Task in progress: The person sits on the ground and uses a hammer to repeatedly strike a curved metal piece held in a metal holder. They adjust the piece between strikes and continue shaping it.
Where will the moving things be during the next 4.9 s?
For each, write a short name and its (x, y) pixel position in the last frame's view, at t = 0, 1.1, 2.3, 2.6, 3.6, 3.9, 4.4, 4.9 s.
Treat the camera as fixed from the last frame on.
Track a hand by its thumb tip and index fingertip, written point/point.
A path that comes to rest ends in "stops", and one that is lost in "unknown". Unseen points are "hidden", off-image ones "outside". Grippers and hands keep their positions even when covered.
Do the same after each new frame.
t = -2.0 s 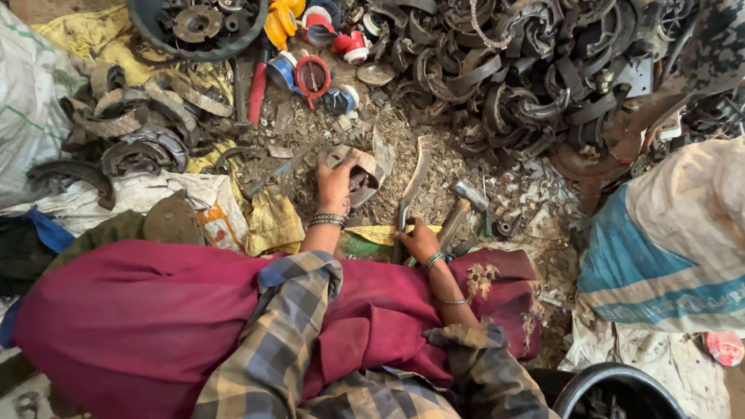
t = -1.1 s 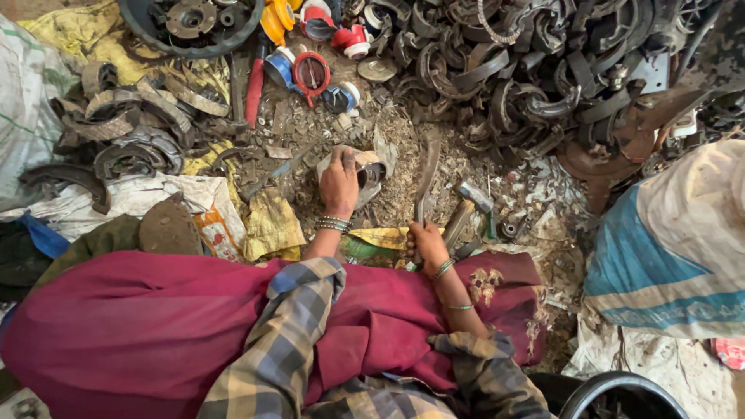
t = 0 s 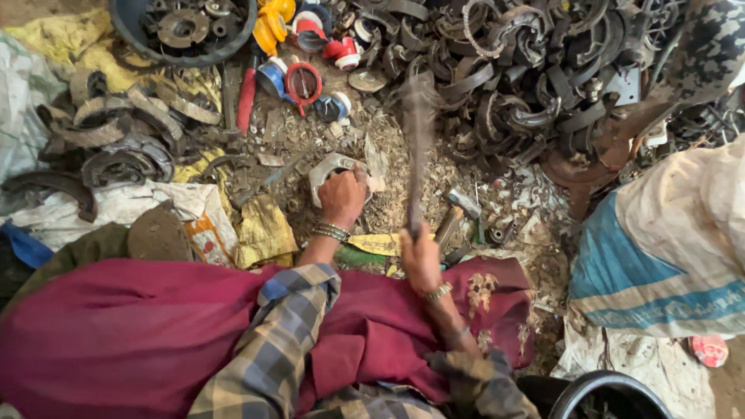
long curved metal blade: (418, 157) (393, 183) (406, 166) (625, 223) (494, 118) (421, 150) (590, 164) (578, 140)
right hand: (408, 231)/(409, 232) (401, 238)/(402, 236) (404, 232)/(412, 231) (475, 216)/(472, 215) (440, 219)/(443, 215) (405, 226)/(408, 226) (465, 209)/(451, 219) (456, 218)/(450, 219)

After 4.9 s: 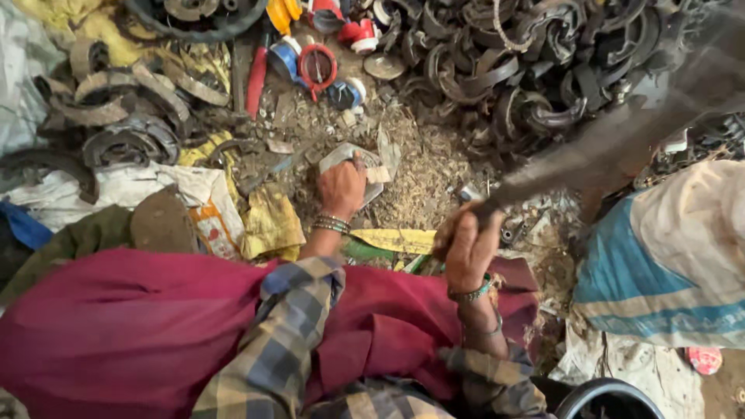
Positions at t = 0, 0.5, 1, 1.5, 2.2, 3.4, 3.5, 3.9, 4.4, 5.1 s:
long curved metal blade: (600, 145) (476, 124) (402, 182) (401, 184) (394, 188) (380, 177) (389, 168) (385, 167) (412, 154) (390, 163)
curved metal brake shoe: (369, 175) (364, 174) (365, 172) (359, 162) (347, 178) stops
left hand: (360, 156)/(352, 179) (353, 152)/(343, 178) (351, 153)/(343, 178) (340, 146)/(340, 178) (378, 206)/(364, 192) (359, 202)/(358, 203) (362, 198)/(361, 200) (364, 199)/(364, 200) (365, 199)/(366, 200) (369, 197)/(367, 201)
right hand: (466, 217)/(460, 217) (439, 220)/(435, 223) (399, 236)/(406, 241) (396, 234)/(399, 246) (391, 240)/(393, 242) (385, 234)/(394, 227) (389, 231)/(400, 225) (389, 227)/(399, 223) (398, 220)/(407, 216) (394, 221)/(405, 218)

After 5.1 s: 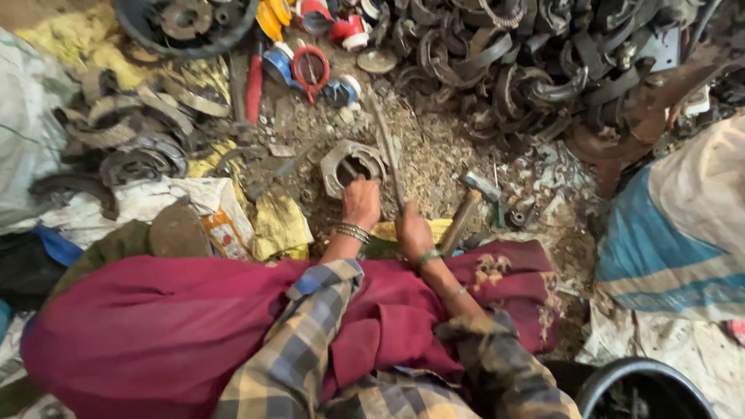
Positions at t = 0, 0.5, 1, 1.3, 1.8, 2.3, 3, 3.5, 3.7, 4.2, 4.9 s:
long curved metal blade: (390, 154) (405, 140) (440, 142) (406, 148) (424, 138) (445, 157) (408, 142) (431, 138) (389, 166) (404, 153) (434, 144)

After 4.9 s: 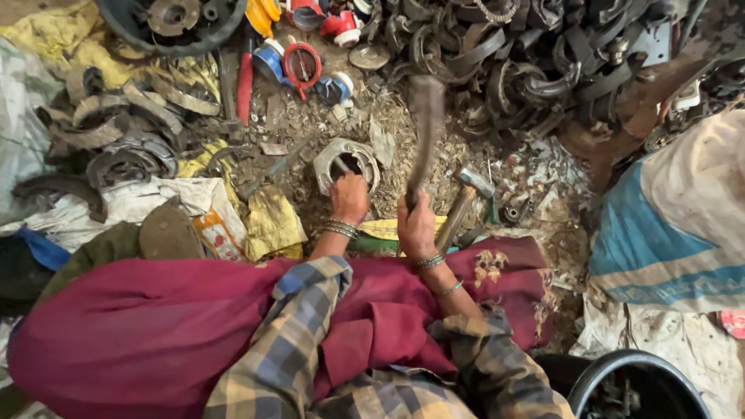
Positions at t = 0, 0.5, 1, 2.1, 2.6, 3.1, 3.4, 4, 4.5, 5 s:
long curved metal blade: (427, 140) (419, 141) (407, 140) (405, 147) (372, 152) (381, 143) (376, 159) (411, 144) (396, 148) (370, 165)
curved metal brake shoe: (343, 169) (345, 171) (344, 166) (343, 166) (341, 165) (345, 169) (340, 169) (357, 178) (353, 172) (351, 176)
left hand: (359, 190)/(360, 192) (362, 189)/(362, 192) (361, 188)/(361, 189) (365, 188)/(365, 189) (365, 182)/(365, 184) (364, 185)/(363, 187) (363, 185)/(362, 187) (359, 192)/(349, 182) (348, 181)/(344, 166) (343, 187)/(337, 185)
right hand: (400, 205)/(410, 205) (401, 205)/(410, 201) (398, 205)/(408, 200) (396, 207)/(408, 204) (393, 206)/(402, 199) (390, 201)/(402, 199) (391, 207)/(403, 203) (402, 208)/(410, 208) (398, 213)/(407, 208) (391, 224)/(402, 221)

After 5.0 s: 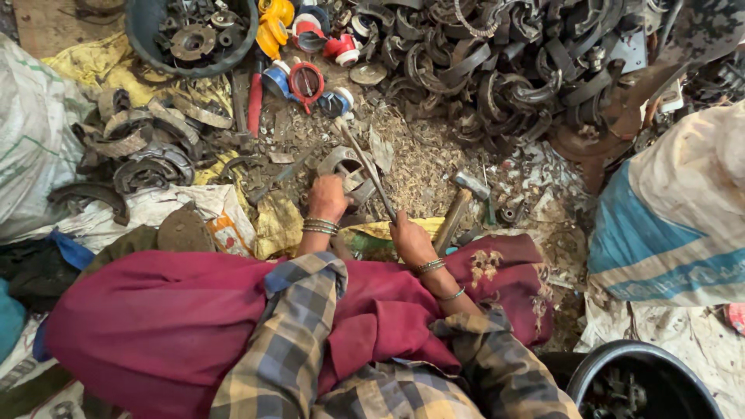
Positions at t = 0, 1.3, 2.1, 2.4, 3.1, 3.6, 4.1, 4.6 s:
long curved metal blade: (369, 170) (399, 168) (410, 132) (548, 126) (367, 172) (427, 142) (476, 142) (547, 111)
left hand: (344, 193)/(338, 190) (338, 175)/(337, 183) (346, 179)/(345, 187) stops
right hand: (390, 226)/(401, 222) (399, 218)/(408, 214) (398, 202)/(407, 196) (428, 202)/(433, 198) (394, 224)/(401, 220) (411, 208)/(420, 199) (412, 197)/(419, 192) (442, 180)/(447, 177)

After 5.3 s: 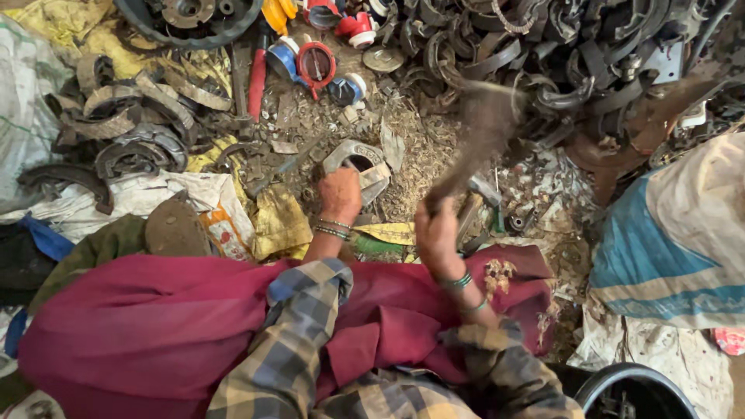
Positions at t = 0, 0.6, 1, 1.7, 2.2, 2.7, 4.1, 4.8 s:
long curved metal blade: (471, 148) (403, 171) (401, 169) (525, 120) (611, 156) (553, 124) (400, 158) (404, 154)
left hand: (350, 176)/(350, 181) (360, 187)/(349, 177) (363, 151)/(358, 168) (369, 157)/(357, 183) (368, 155)/(359, 181) (369, 156)/(359, 180) (373, 152)/(364, 178) (362, 150)/(356, 176)
right hand: (418, 201)/(422, 204) (401, 226)/(409, 227) (398, 229)/(406, 229) (444, 217)/(455, 212) (455, 208)/(463, 197) (452, 205)/(464, 200) (406, 215)/(415, 206) (417, 225)/(428, 219)

